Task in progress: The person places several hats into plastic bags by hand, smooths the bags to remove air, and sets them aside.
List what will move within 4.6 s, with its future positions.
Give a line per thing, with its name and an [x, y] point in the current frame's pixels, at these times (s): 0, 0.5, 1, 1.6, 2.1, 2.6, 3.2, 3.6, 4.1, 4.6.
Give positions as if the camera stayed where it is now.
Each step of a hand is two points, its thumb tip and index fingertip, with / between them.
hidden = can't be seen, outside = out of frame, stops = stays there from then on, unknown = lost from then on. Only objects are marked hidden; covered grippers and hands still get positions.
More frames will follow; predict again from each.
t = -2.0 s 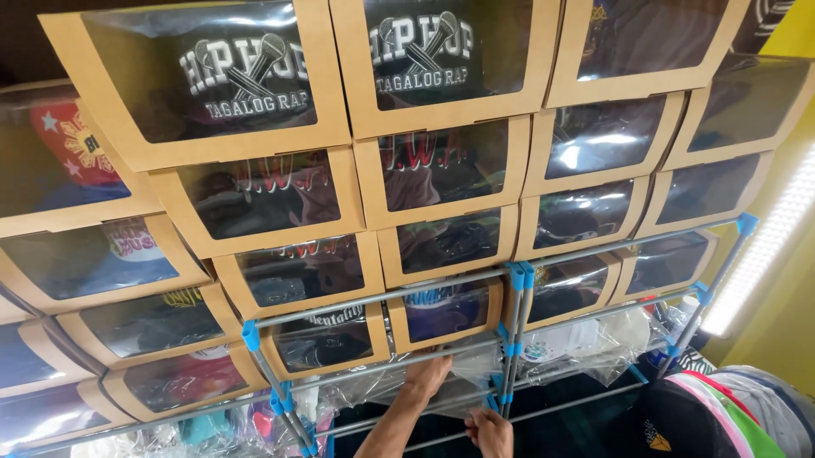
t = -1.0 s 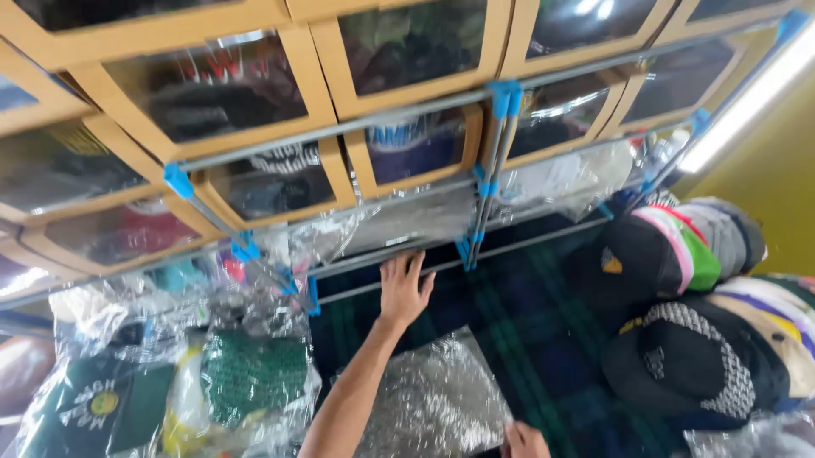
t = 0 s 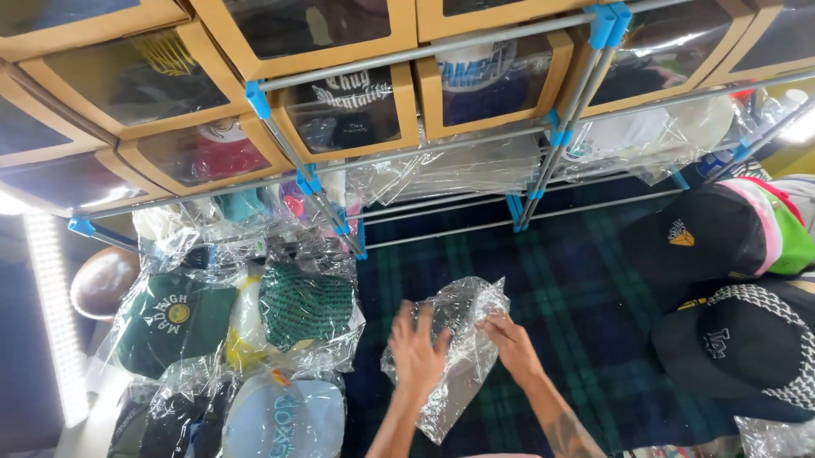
clear plastic bag: [452, 350] [495, 334] [465, 341] [453, 317] [453, 317] [453, 317] [453, 317] [453, 317] [447, 317] [471, 297]
black LA cap with white patterned back: [736, 346] [736, 346] [736, 346] [736, 346] [736, 346] [723, 339] [681, 318] [580, 362] outside [510, 408]
left hand: [449, 330]/[429, 307] [395, 362]/[400, 373] [489, 419]/[477, 392] [487, 407]/[465, 372] [605, 396]/[604, 392] [677, 323]/[659, 301] [634, 326]/[623, 305] [471, 411]/[474, 383] [483, 344]/[464, 344] [461, 356]/[474, 335]
right hand: [485, 322]/[475, 326] [546, 273]/[546, 284] [420, 266]/[409, 236] [506, 363]/[516, 346] [580, 351]/[585, 341] [696, 370]/[701, 385] [703, 367]/[697, 363] [602, 357]/[591, 344] [547, 407]/[532, 408] [566, 416]/[560, 413]

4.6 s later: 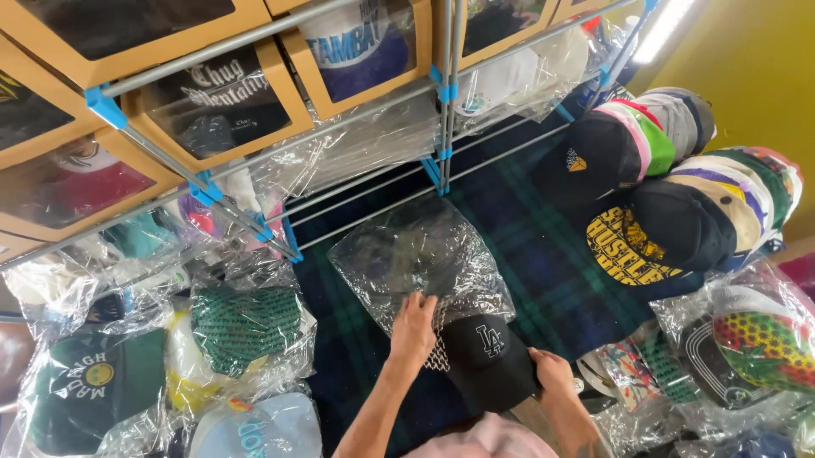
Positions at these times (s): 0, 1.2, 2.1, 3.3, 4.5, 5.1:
clear plastic bag: [420, 267] [402, 275] [434, 287] [452, 324] [447, 326] [415, 274]
black LA cap with white patterned back: [481, 359] [426, 291] [421, 260] hidden [436, 284] [409, 262]
left hand: [424, 325]/[432, 302] [449, 334]/[441, 310] [515, 416]/[514, 397] [417, 378]/[395, 383] [394, 330]/[384, 305] [341, 284]/[335, 288]
right hand: [530, 349]/[525, 348] [476, 345]/[478, 320] [463, 289]/[465, 274] unknown

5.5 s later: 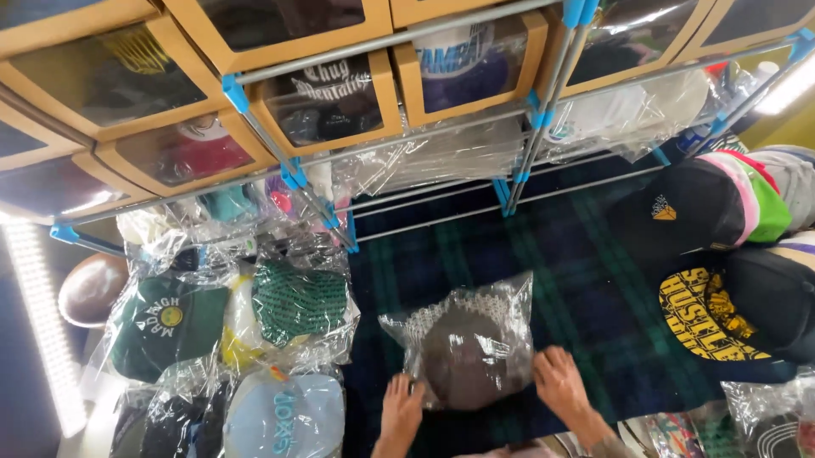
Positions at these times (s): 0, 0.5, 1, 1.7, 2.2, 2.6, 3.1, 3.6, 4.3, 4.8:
clear plastic bag: [465, 343] [458, 348] [459, 348] [461, 350] [418, 279] [450, 323] [439, 335] [418, 337] [464, 323] [453, 303]
black LA cap with white patterned back: [465, 346] [458, 351] [460, 349] [461, 347] [418, 275] [454, 322] [439, 337] [417, 332] [465, 323] [452, 306]
left hand: [411, 387]/[419, 380] [445, 364]/[411, 338] [445, 361]/[409, 337] [429, 357]/[409, 363] [374, 319]/[393, 306] [489, 383]/[481, 361] [406, 318]/[383, 315] [367, 302]/[376, 290] [431, 294]/[425, 267] [421, 275]/[421, 246]
right hand: [537, 363]/[539, 364] [480, 347]/[496, 312] [478, 346]/[497, 310] [543, 343]/[538, 341] [533, 328]/[511, 325] [486, 283]/[474, 274] [491, 288]/[493, 272] [500, 362]/[477, 335] [521, 331]/[518, 328] [499, 342]/[496, 337]

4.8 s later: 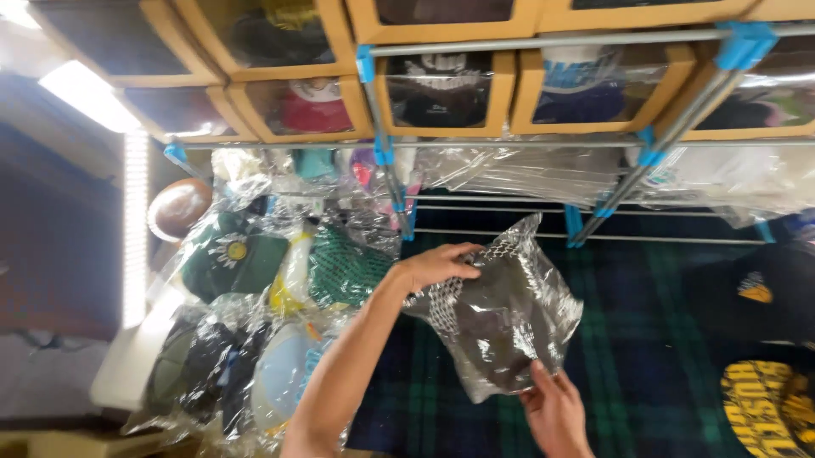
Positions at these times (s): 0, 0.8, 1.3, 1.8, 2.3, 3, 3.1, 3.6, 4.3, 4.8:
clear plastic bag: [499, 312] [176, 350] [189, 350] [182, 342] stops
black LA cap with white patterned back: [497, 314] [179, 344] [190, 346] [182, 342] stops
clear plastic bag: hidden hidden hidden hidden hidden hidden hidden [541, 176] [490, 322] [477, 337]
left hand: [478, 275]/[482, 249] [138, 308]/[123, 306] [136, 320]/[133, 327] [324, 320]/[326, 313] [505, 238]/[507, 220] [551, 169]/[568, 147] [551, 161]/[566, 140] [536, 163]/[533, 145] [550, 227]/[548, 200] [452, 318]/[430, 280]
right hand: [534, 363]/[531, 358] [242, 344]/[252, 348] [229, 353]/[242, 360] [360, 365]/[362, 372] [529, 256]/[522, 262] [575, 197]/[570, 203] [575, 193]/[569, 197] [553, 179]/[554, 183] [526, 386]/[528, 385] [545, 368]/[535, 370]

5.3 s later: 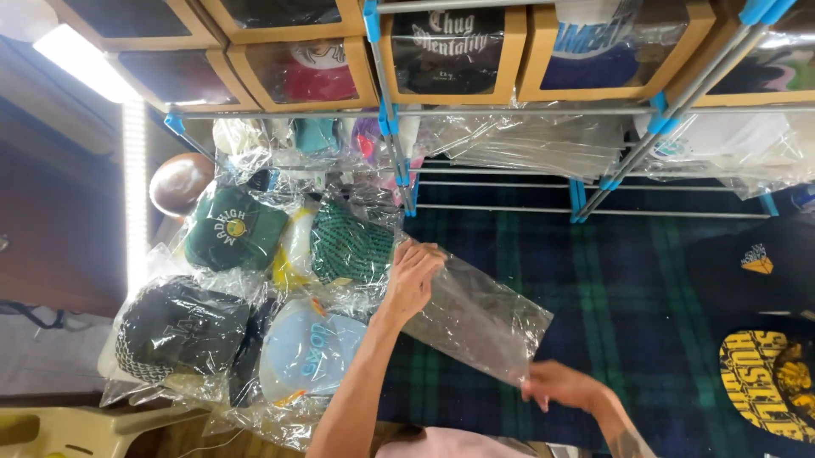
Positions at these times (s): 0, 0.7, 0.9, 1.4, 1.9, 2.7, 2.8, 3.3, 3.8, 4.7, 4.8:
clear plastic bag: [471, 312] [500, 337] [499, 334] [504, 306] [482, 266] [489, 262] [489, 262] [489, 262] [489, 262] [489, 262] [482, 259]
black cap with yellow HUSTLE brim: [770, 379] [770, 379] [770, 379] [770, 379] [770, 379] [770, 379] [770, 379] [783, 376] [796, 386] [620, 348] [609, 351]
left hand: [427, 261]/[435, 272] [502, 433]/[478, 439] [490, 428]/[477, 431] [503, 410]/[494, 410] [476, 333]/[475, 341] [489, 330]/[488, 326] [513, 322]/[514, 309] [726, 340]/[724, 318] [738, 347]/[728, 343] [479, 334]/[478, 320] [474, 329]/[477, 324]
right hand: [521, 374]/[508, 362] [569, 321]/[566, 315] [575, 341]/[567, 336] [567, 293]/[571, 282] [570, 290]/[576, 279] [524, 353]/[529, 339] [542, 341]/[546, 328] [735, 407]/[741, 418] [759, 414]/[751, 428] [642, 379]/[633, 364] [633, 380]/[624, 366]

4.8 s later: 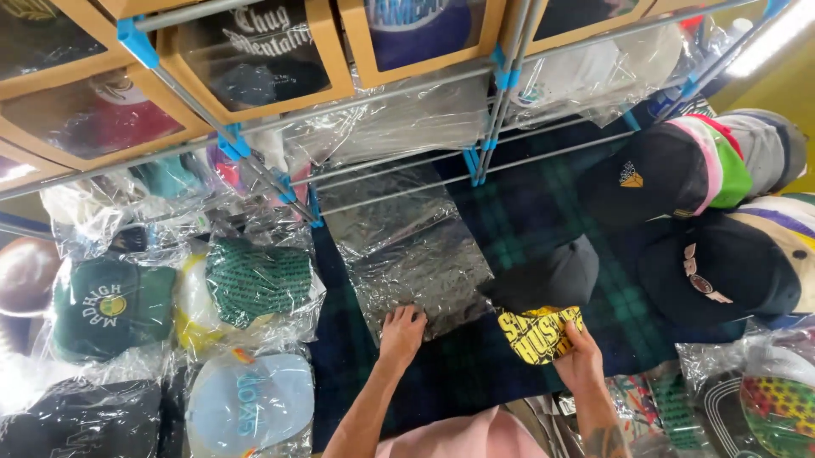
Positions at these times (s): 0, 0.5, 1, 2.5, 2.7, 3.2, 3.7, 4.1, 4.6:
clear plastic bag: [402, 252] [409, 241] [396, 242] [397, 258] [396, 257] [453, 258] [434, 265] [406, 293] [383, 273]
black cap with yellow HUSTLE brim: [544, 299] [464, 357] [461, 322] [453, 305] [456, 304] [461, 266] [446, 285] [416, 287] [392, 284]
left hand: [420, 319]/[421, 313] [418, 293]/[413, 296] [383, 316]/[402, 294] [481, 271]/[488, 238] [481, 250]/[474, 244] [558, 309]/[553, 311] [419, 337]/[382, 322] [401, 378]/[392, 369] [430, 362]/[438, 352]
right hand: [569, 320]/[559, 309] [500, 333]/[492, 328] [516, 329]/[510, 332] [486, 309]/[487, 298] [488, 314]/[487, 300] [509, 293]/[516, 276] [495, 295]/[495, 287] [458, 298]/[445, 290] [455, 302]/[442, 301]

